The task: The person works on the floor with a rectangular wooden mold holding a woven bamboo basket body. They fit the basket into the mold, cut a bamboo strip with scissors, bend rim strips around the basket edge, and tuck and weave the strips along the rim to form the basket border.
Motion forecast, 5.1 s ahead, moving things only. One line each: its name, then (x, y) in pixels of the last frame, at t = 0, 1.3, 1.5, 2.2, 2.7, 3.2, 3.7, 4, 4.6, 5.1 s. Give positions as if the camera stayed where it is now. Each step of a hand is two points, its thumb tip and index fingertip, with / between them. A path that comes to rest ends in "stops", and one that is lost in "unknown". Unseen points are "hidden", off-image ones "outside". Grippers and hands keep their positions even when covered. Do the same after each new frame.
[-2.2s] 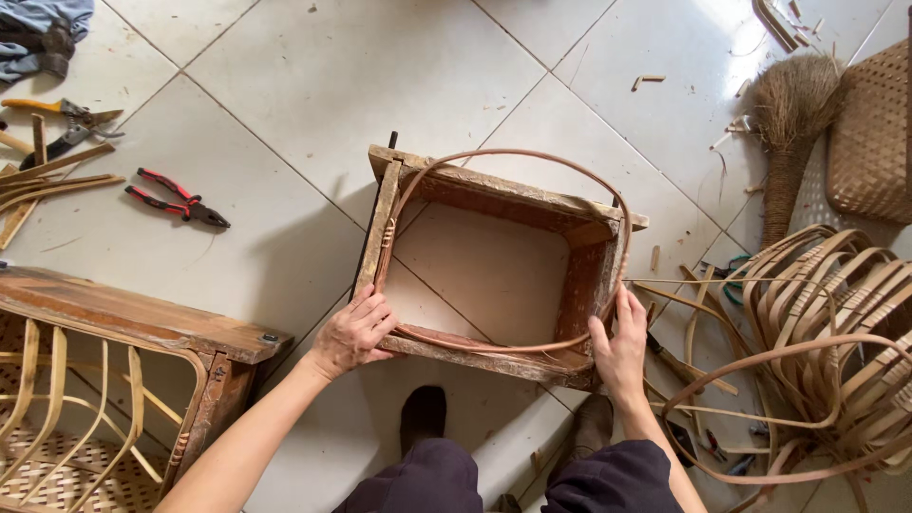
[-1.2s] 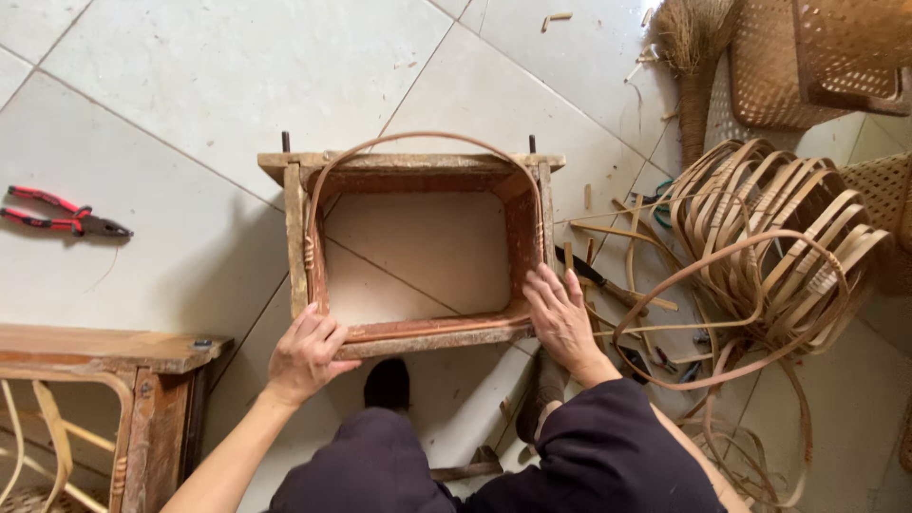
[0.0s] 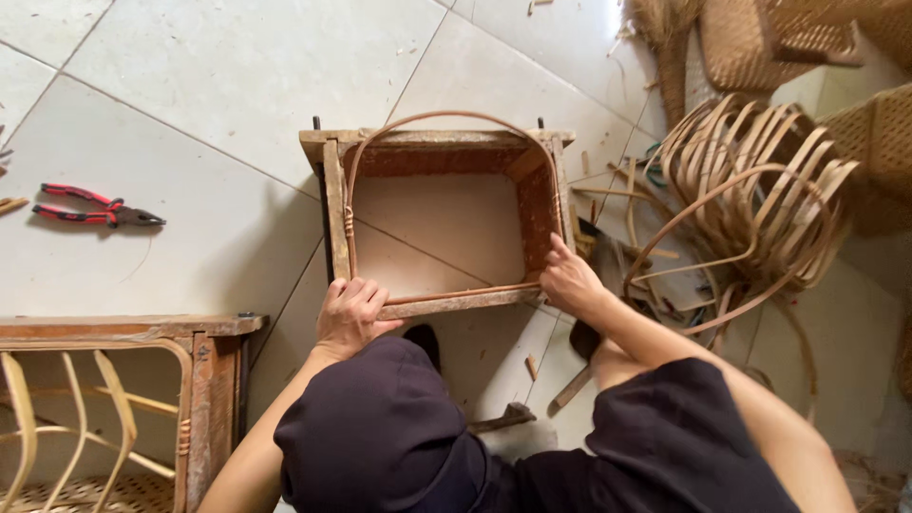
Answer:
bound bamboo rim hoop: (450, 208) (453, 212) (454, 216) (455, 216) (454, 218) (448, 232) (446, 234) (443, 230) (451, 229) (451, 225)
left hand: (398, 323)/(379, 300) (351, 202)/(328, 203) (351, 182)/(324, 182) (355, 200)/(324, 193) (377, 192)/(358, 170) (449, 179)/(440, 169) (447, 176)/(435, 169) (446, 176)/(437, 167) (440, 180)/(437, 149) (466, 180)/(435, 151)
right hand: (553, 294)/(560, 287) (446, 144)/(432, 134) (452, 159)/(434, 148) (452, 163)/(435, 155) (450, 162)/(434, 153) (549, 185)/(548, 138) (549, 186)/(550, 142) (643, 260)/(628, 232) (515, 311)/(511, 293) (449, 306)/(457, 298)

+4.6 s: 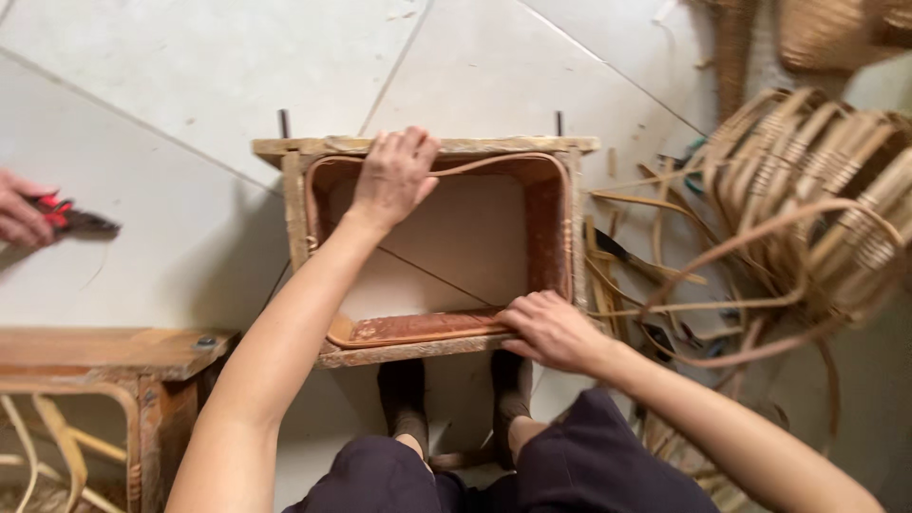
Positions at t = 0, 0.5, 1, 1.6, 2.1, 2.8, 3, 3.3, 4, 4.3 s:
green-handled scissors: (690, 164) (690, 164) (690, 164) (690, 164) (697, 153) (662, 158) (686, 133) (604, 120) (593, 138) (598, 126)
left hand: (434, 182)/(431, 148) (465, 185)/(429, 148) (458, 176)/(426, 153) (516, 229)/(516, 219) (512, 203)/(511, 201) (508, 187)/(511, 199) (508, 184)/(514, 192) (512, 184)/(517, 191) (515, 185)/(520, 194) (510, 195)/(516, 202)
right hand: (509, 347)/(506, 324) (434, 338)/(444, 327) (442, 360)/(441, 336) (662, 219)/(659, 208) (668, 176)/(667, 169) (659, 153)/(653, 153) (668, 130)/(672, 124) (599, 121)/(598, 110) (601, 147)/(599, 127) (595, 134)/(608, 122)

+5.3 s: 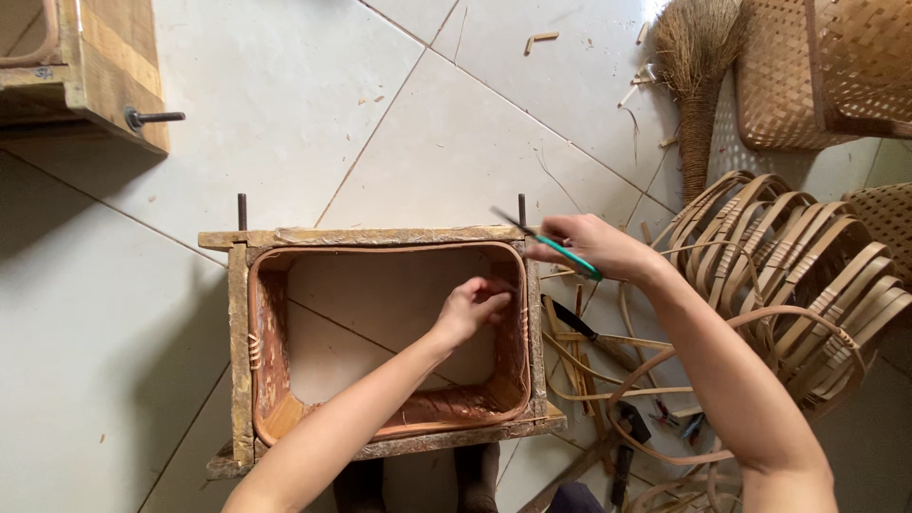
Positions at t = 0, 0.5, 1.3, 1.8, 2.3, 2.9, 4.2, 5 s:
green-handled scissors: (550, 245) (566, 302) (559, 312) (563, 335) (582, 419) (567, 416) (528, 467) (534, 483)
left hand: (506, 300)/(502, 298) (522, 298)/(516, 299) (510, 304)/(509, 300) (483, 298)/(482, 300) (515, 383)/(507, 384) (502, 383)/(497, 388) (531, 356)/(527, 344) (418, 415)/(420, 403)
right hand: (526, 256)/(551, 260) (554, 298)/(559, 318) (533, 311)/(562, 318) (557, 334)/(575, 315) (564, 406)/(568, 424) (546, 420)/(574, 418) (521, 482)/(541, 452) (558, 439)/(564, 434)

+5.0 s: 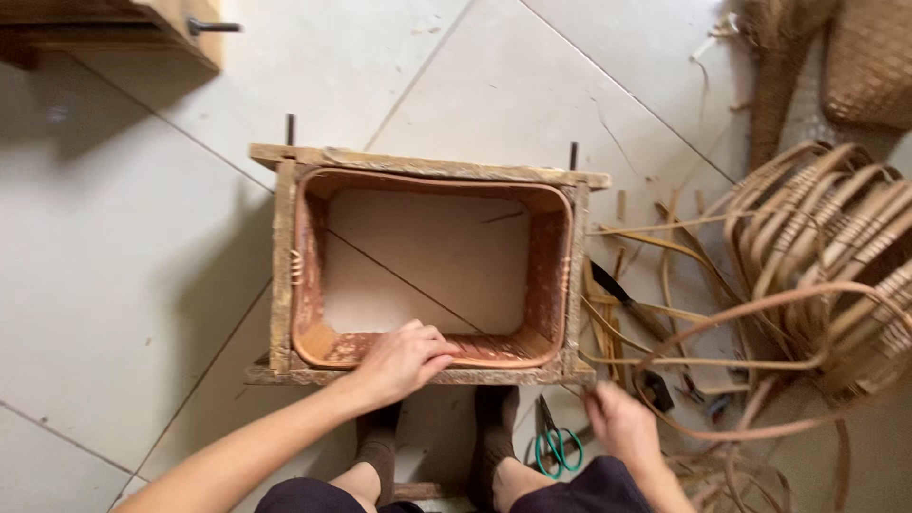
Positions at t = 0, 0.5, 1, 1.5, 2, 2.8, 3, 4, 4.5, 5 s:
rectangular wooden mold: (430, 268) (430, 268) (430, 268) (430, 268) (430, 268) (430, 268) (430, 268) (413, 187) (413, 267) (432, 264)
bound bamboo rim hoop: (432, 268) (424, 277) (422, 278) (424, 276) (439, 264) (437, 267) (437, 267) (425, 257) (420, 252) (428, 258)
bound bamboo rim hoop: (781, 361) (781, 361) (781, 361) (781, 361) (781, 361) (781, 361) (781, 361) (781, 361) (781, 361) (807, 405)
left hand: (448, 358)/(450, 347) (485, 370)/(480, 360) (485, 363)/(479, 357) (485, 362)/(481, 356) (479, 370)/(478, 351) (460, 359)/(461, 329) (437, 210)/(436, 174) (230, 225)/(211, 196) (266, 278)/(273, 266) (236, 257)/(217, 239)
right hand: (583, 401)/(589, 397) (547, 369)/(544, 361) (547, 369)/(547, 361) (549, 371)/(551, 359) (549, 362)/(546, 351) (539, 366)/(537, 339) (568, 273)/(568, 253) (632, 224)/(636, 205) (573, 292)/(570, 270) (700, 341)/(696, 334)

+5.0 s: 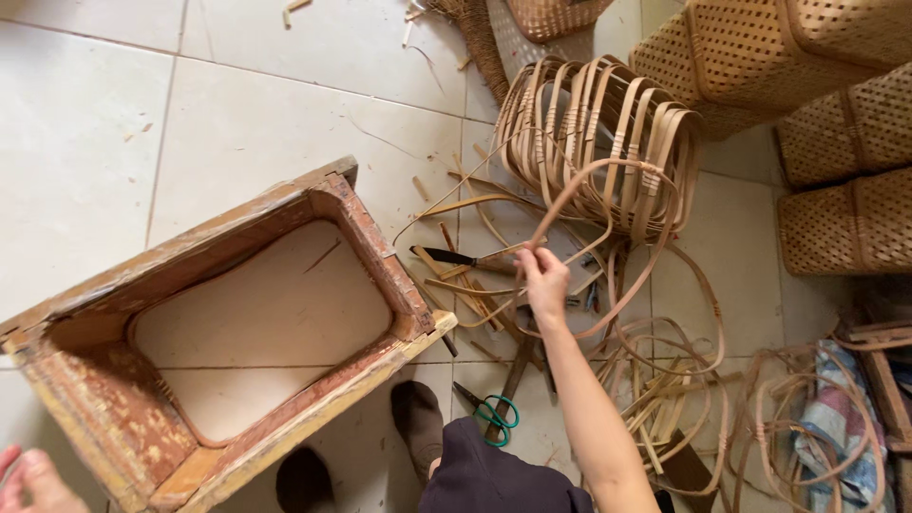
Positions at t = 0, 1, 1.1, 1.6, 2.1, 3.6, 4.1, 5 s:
bound bamboo rim hoop: (601, 249) (274, 244) (263, 251) (220, 280) (213, 279) (220, 298) (223, 297) (254, 351)
left hand: (45, 436)/(8, 433) (100, 324)/(47, 284) (155, 347)/(135, 313) (217, 430)/(198, 419) (242, 447)/(207, 424) (241, 456)/(199, 444) (240, 458)/(200, 444) (264, 487)/(232, 468)
right hand: (526, 248)/(523, 245) (381, 357)/(343, 356) (360, 363)/(324, 360) (300, 391)/(272, 385) (288, 372)/(268, 370) (405, 289)/(392, 241) (417, 314)/(394, 299) (437, 350)/(435, 344)

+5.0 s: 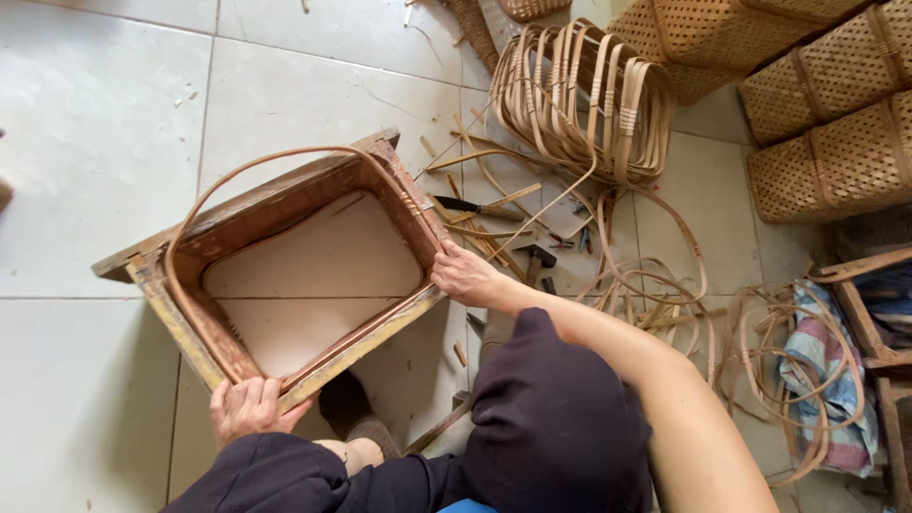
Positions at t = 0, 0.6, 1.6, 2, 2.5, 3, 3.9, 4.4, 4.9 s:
bound bamboo rim hoop: (302, 264) (307, 253) (320, 259) (318, 264) (315, 276) (318, 278) (324, 265) (325, 259) (320, 271)
left hand: (308, 402)/(280, 383) (313, 387)/(282, 367) (185, 283)/(160, 296) (179, 261)/(140, 238) (301, 216)/(291, 213) (304, 219)/(290, 216) (307, 203)/(291, 196) (301, 205)/(281, 171) (327, 196)/(286, 186)
right hand: (450, 284)/(448, 278) (480, 286)/(459, 265) (316, 209)/(280, 201) (307, 208)/(282, 200) (347, 182)/(321, 158) (391, 167)/(365, 135) (466, 281)/(442, 265) (425, 309)/(414, 287) (335, 356)/(333, 348)

